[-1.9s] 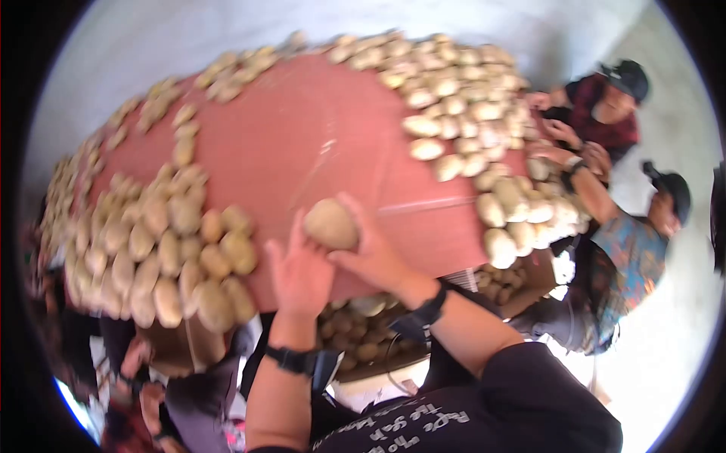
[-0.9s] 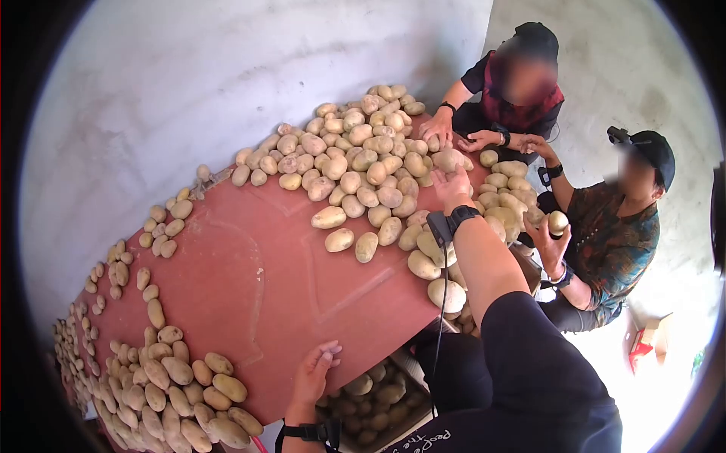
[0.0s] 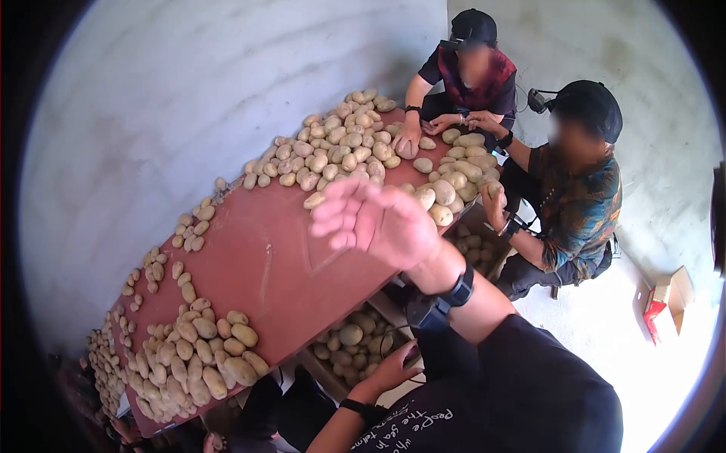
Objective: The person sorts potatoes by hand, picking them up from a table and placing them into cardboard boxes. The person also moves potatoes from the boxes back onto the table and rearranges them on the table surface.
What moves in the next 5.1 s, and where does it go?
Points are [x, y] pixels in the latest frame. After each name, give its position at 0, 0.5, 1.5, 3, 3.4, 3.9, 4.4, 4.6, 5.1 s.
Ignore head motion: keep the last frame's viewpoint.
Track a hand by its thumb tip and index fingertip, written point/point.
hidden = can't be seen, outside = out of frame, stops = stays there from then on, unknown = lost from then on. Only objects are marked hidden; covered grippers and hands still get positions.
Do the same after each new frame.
left hand: [421, 374]/[417, 340] [409, 365]/[410, 346] outside outside/[284, 446] [294, 449]/[289, 439] [283, 444]/[282, 438] [286, 438]/[268, 429] [287, 439]/[270, 430] outside
right hand: [378, 184]/[327, 192] [527, 192]/[489, 186] [542, 348]/[510, 345] [470, 304]/[463, 300] [466, 289]/[461, 284] [464, 288]/[459, 284] [458, 286]/[457, 285] [457, 289]/[454, 286] [488, 336]/[485, 337]

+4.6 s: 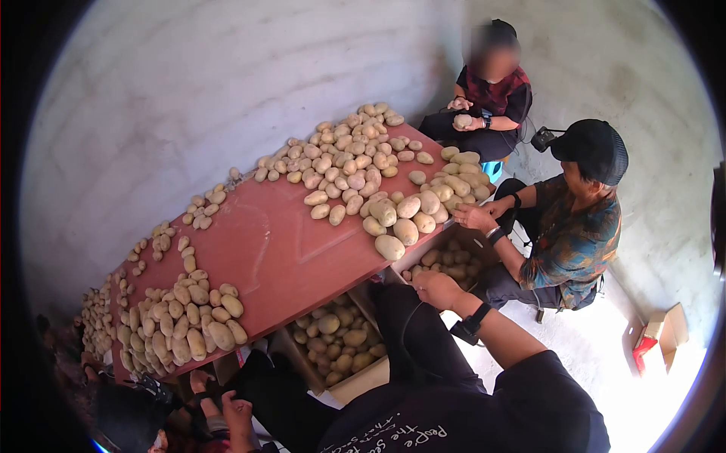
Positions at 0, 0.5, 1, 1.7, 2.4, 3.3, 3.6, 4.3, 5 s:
plump yellowish potato: hidden hidden hidden hidden [320, 326] [289, 344] [277, 347] [280, 353] [248, 322]
left hand: [247, 406]/[234, 394] [272, 451]/[268, 439] [253, 425]/[246, 421] [241, 406]/[239, 403] [235, 393]/[249, 393] [240, 391]/[248, 389] [241, 396]/[247, 393] [235, 400]/[243, 398] [237, 402]/[243, 400]
right hand: [421, 292]/[419, 289] [441, 339]/[438, 340] [425, 303]/[420, 304] [417, 280]/[418, 278] [333, 326]/[333, 324] [281, 328]/[278, 346] [270, 325]/[262, 353] [275, 342]/[270, 355] [245, 329]/[249, 314]

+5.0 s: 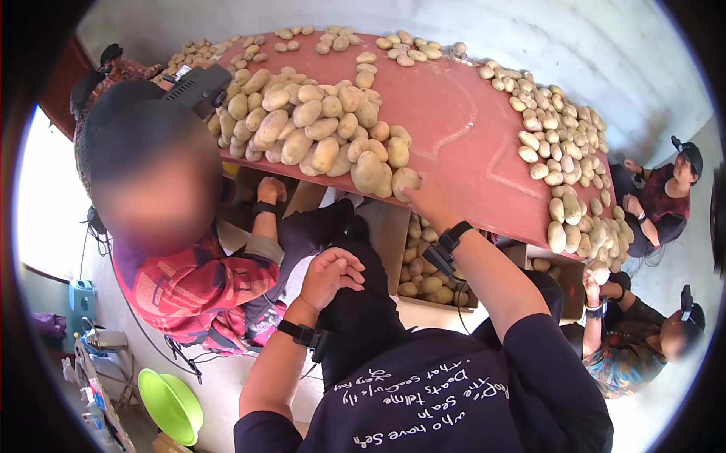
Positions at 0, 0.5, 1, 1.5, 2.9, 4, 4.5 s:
right hand: [403, 188]/[414, 177] [404, 186]/[415, 174] [453, 262]/[454, 258] [458, 278]/[461, 263] [432, 182]/[437, 179] [432, 282]/[431, 278] [449, 295]/[448, 289]

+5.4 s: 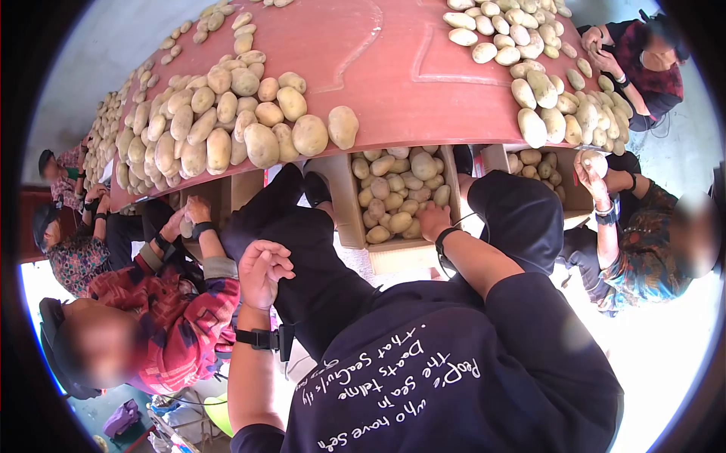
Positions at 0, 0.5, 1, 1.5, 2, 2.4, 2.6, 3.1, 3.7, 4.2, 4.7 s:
large yellow potato: hidden [418, 226] [391, 162] [378, 118] stops
left hand: [266, 249]/[275, 246] [260, 253]/[270, 250] [257, 257]/[266, 254] [254, 258]/[263, 255] [258, 256]/[267, 253] [257, 253]/[266, 250] [259, 250]/[269, 248] [260, 250]/[270, 247] [258, 246]/[268, 245] [254, 244]/[265, 243] [256, 253]/[264, 250]
right hand: [428, 227]/[420, 217] [432, 230]/[421, 218] [408, 156]/[386, 162] [376, 116]/[384, 106] [380, 119]/[382, 110] [420, 167]/[420, 162] [424, 176]/[419, 160] [415, 181]/[414, 166] [404, 167]/[409, 156] [397, 202]/[402, 192] [392, 225]/[387, 203]

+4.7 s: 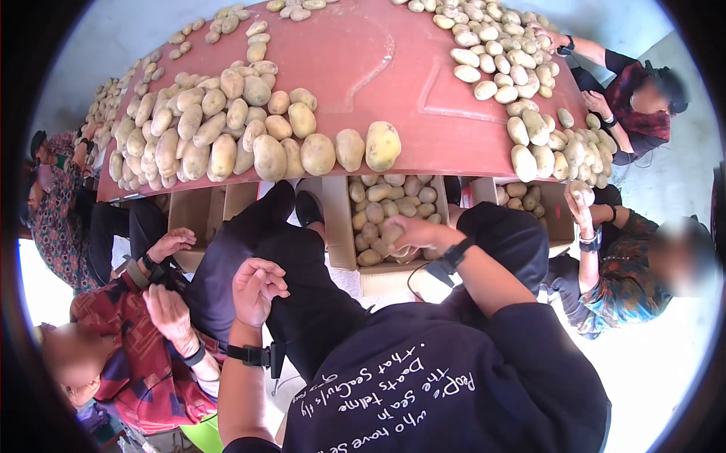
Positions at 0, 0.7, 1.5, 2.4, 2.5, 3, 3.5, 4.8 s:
round tan potato: [392, 237] [420, 145] [424, 150] stops
left hand: [261, 269]/[270, 266] [260, 268]/[270, 267] [265, 269]/[273, 266] [368, 227]/[361, 210] [380, 221]/[373, 195] [391, 214]/[385, 189] [406, 245]/[416, 223] [398, 208]/[395, 214]
right hand: [391, 250]/[385, 228] [422, 153]/[425, 127] [448, 138]/[448, 124] [418, 206]/[428, 209] [422, 203]/[431, 204] [455, 196]/[455, 191] [467, 186]/[463, 177] [457, 200]/[458, 198]

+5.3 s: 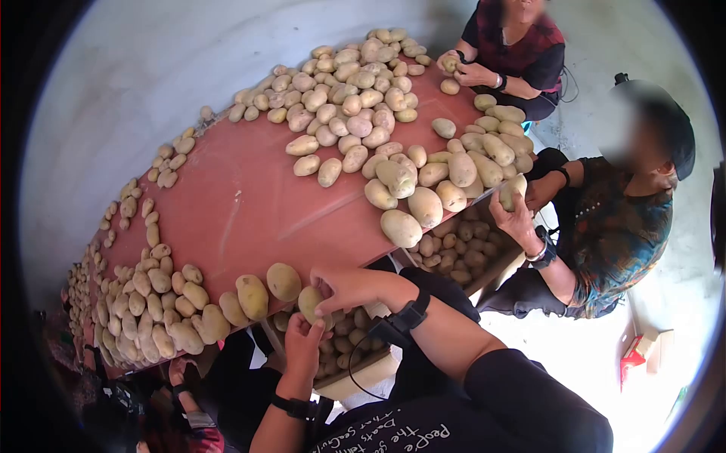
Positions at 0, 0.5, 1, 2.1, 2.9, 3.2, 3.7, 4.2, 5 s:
oblong pale potato: [311, 304] [311, 264] [302, 270] stops
left hand: [320, 321]/[316, 315] [299, 286]/[285, 262] [296, 293]/[284, 263] [323, 332]/[327, 318] [327, 357]/[321, 334] [326, 357]/[322, 334] [322, 363]/[318, 343] [324, 373]/[319, 353] [345, 342]/[337, 325]
right hand: [321, 313]/[319, 290] [312, 267]/[316, 247] [306, 278]/[312, 256] [317, 269]/[320, 246] [303, 271]/[295, 258] [306, 268]/[299, 255] [306, 270]/[298, 258] [306, 268]/[301, 259] [317, 246]/[309, 242]

